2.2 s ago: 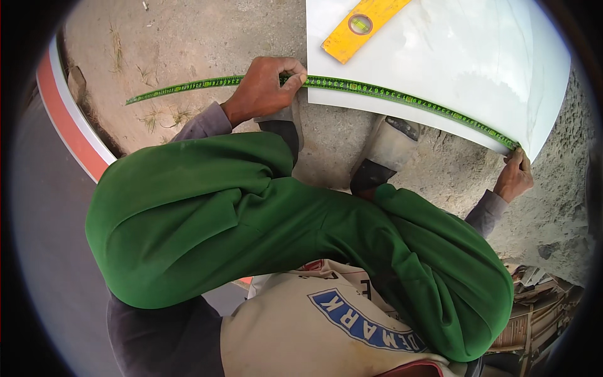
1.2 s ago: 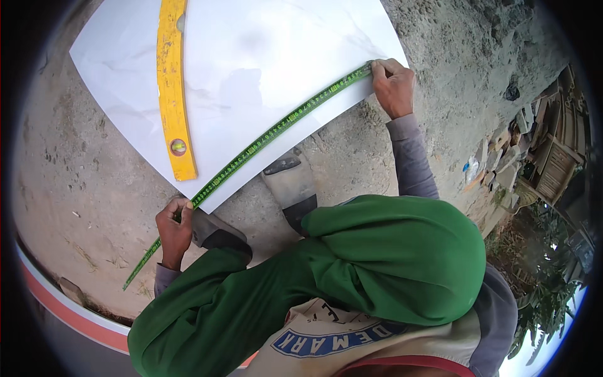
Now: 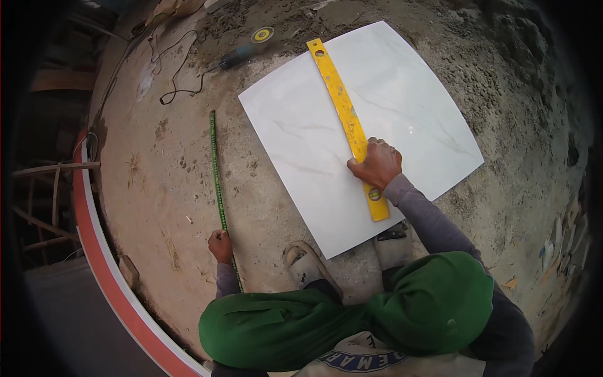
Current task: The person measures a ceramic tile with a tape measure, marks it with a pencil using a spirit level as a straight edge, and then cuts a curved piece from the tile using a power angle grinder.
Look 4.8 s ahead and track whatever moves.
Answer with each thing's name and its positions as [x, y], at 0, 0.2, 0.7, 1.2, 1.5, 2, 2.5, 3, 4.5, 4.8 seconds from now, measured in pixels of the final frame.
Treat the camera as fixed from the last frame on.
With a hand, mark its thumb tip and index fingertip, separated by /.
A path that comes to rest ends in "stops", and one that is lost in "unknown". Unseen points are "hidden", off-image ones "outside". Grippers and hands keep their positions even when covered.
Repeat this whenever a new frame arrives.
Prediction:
yellow spirit level: [347, 118] [346, 130] [355, 144] [386, 133] [403, 110] [401, 104] [400, 104] [404, 104] [407, 108] [407, 109]
left hand: [222, 232]/[223, 233] [211, 216]/[204, 211] [271, 130]/[267, 119] [351, 121]/[334, 87] [372, 92]/[353, 63] [375, 88]/[351, 52] [374, 88]/[348, 52] [373, 87]/[354, 49] [368, 81]/[350, 47] [369, 82]/[349, 48]
right hand: [356, 161]/[372, 151] [391, 171]/[401, 157] [407, 177]/[418, 164] [428, 213]/[440, 195] [438, 197]/[448, 181] [437, 203]/[451, 187] [437, 202]/[452, 185] stops

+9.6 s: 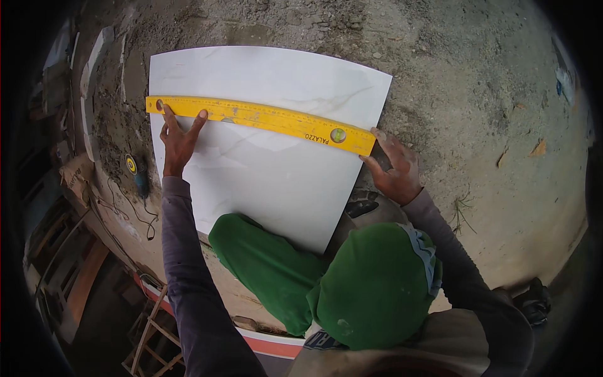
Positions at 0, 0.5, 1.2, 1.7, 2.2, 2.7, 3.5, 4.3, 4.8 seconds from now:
small marking tool: hidden hidden hidden hidden hidden hidden hidden [319, 65] [273, 60]
left hand: [205, 115]/[167, 107] [204, 112]/[166, 103] [206, 112]/[171, 104] [229, 112]/[180, 103] [236, 115]/[186, 105] [247, 120]/[188, 107] [262, 115]/[195, 102] [264, 116]/[198, 102] unknown
right hand: [367, 160]/[375, 131] [368, 160]/[376, 131] [369, 158]/[376, 131] [372, 157]/[378, 131] [370, 160]/[378, 131] [372, 163]/[379, 135] [379, 161]/[385, 133] [322, 65]/[312, 55] [282, 54]/[273, 52]

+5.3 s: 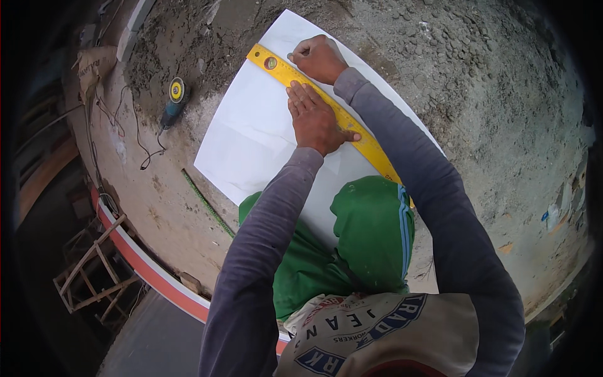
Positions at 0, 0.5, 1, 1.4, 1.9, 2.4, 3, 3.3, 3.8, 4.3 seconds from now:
yellow spirit level: [330, 109] [327, 104] [333, 107] [337, 109] [346, 121] [347, 121] [337, 115] [330, 109] [335, 115] [340, 116]
right hand: [294, 57]/[300, 58] [265, 42]/[267, 32] [295, 62]/[299, 54] [294, 61]/[294, 53] [419, 191]/[421, 189] [423, 195]/[424, 191] [365, 121]/[371, 122] [271, 60]/[276, 49] [306, 79]/[311, 74] [418, 184]/[421, 182]

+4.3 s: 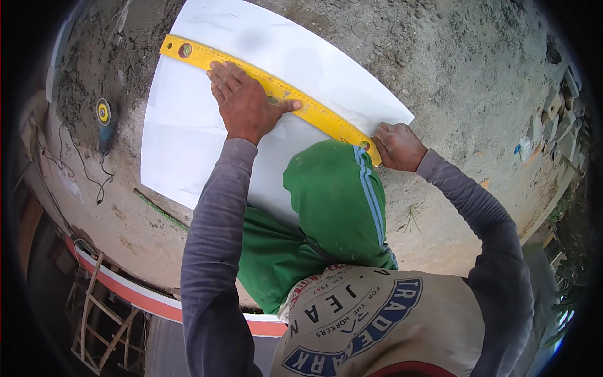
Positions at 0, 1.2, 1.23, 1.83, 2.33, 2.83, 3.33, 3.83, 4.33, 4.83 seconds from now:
yellow spirit level: [271, 88] [287, 94] [288, 95] [270, 164] [256, 189] [170, 250] [197, 249] [204, 248] stops
small marking tool: hidden hidden hidden hidden [353, 160] [249, 183] [210, 224] hidden hidden hidden
left hand: [296, 103]/[226, 64] [292, 101]/[226, 60] [290, 100]/[223, 61] [261, 138]/[205, 124] [250, 148]/[220, 158] [144, 204]/[128, 210] [199, 222]/[186, 224] [177, 199]/[170, 198] [119, 133]/[100, 130] [124, 136]/[114, 145]
right hand: [376, 140]/[379, 137] [427, 188]/[429, 189] [438, 201]/[440, 203] [374, 171]/[378, 169] [356, 163]/[358, 161] [246, 185]/[261, 181] [211, 224]/[215, 222] [171, 186]/[177, 176] [222, 98]/[210, 71] [219, 103]/[207, 73]

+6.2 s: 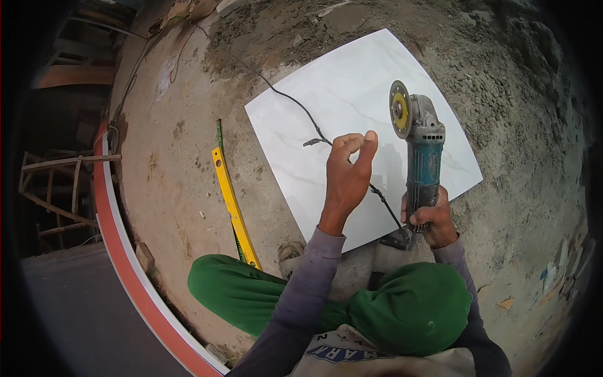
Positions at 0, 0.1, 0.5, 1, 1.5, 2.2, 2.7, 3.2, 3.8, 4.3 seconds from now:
teal corded angle grinder: [424, 158] [440, 171] [440, 194] [398, 177] [430, 192] [454, 173] [409, 151] [435, 149] [446, 161] [442, 163]
left hand: [374, 137]/[370, 142] [313, 109]/[293, 112] [253, 118]/[247, 117] [182, 241]/[176, 238] [257, 236]/[253, 235] [443, 162]/[445, 170] [407, 151]/[423, 155] [435, 145]/[434, 150] [446, 156]/[442, 169] [442, 155]/[437, 173]
right hand: [413, 218]/[407, 192] [422, 230]/[415, 197] [419, 244]/[411, 212] [381, 234]/[370, 209] [414, 229]/[425, 202] [442, 211]/[438, 195] [396, 189]/[406, 173] [410, 178]/[432, 173] [425, 188]/[447, 186] [421, 191]/[447, 188]

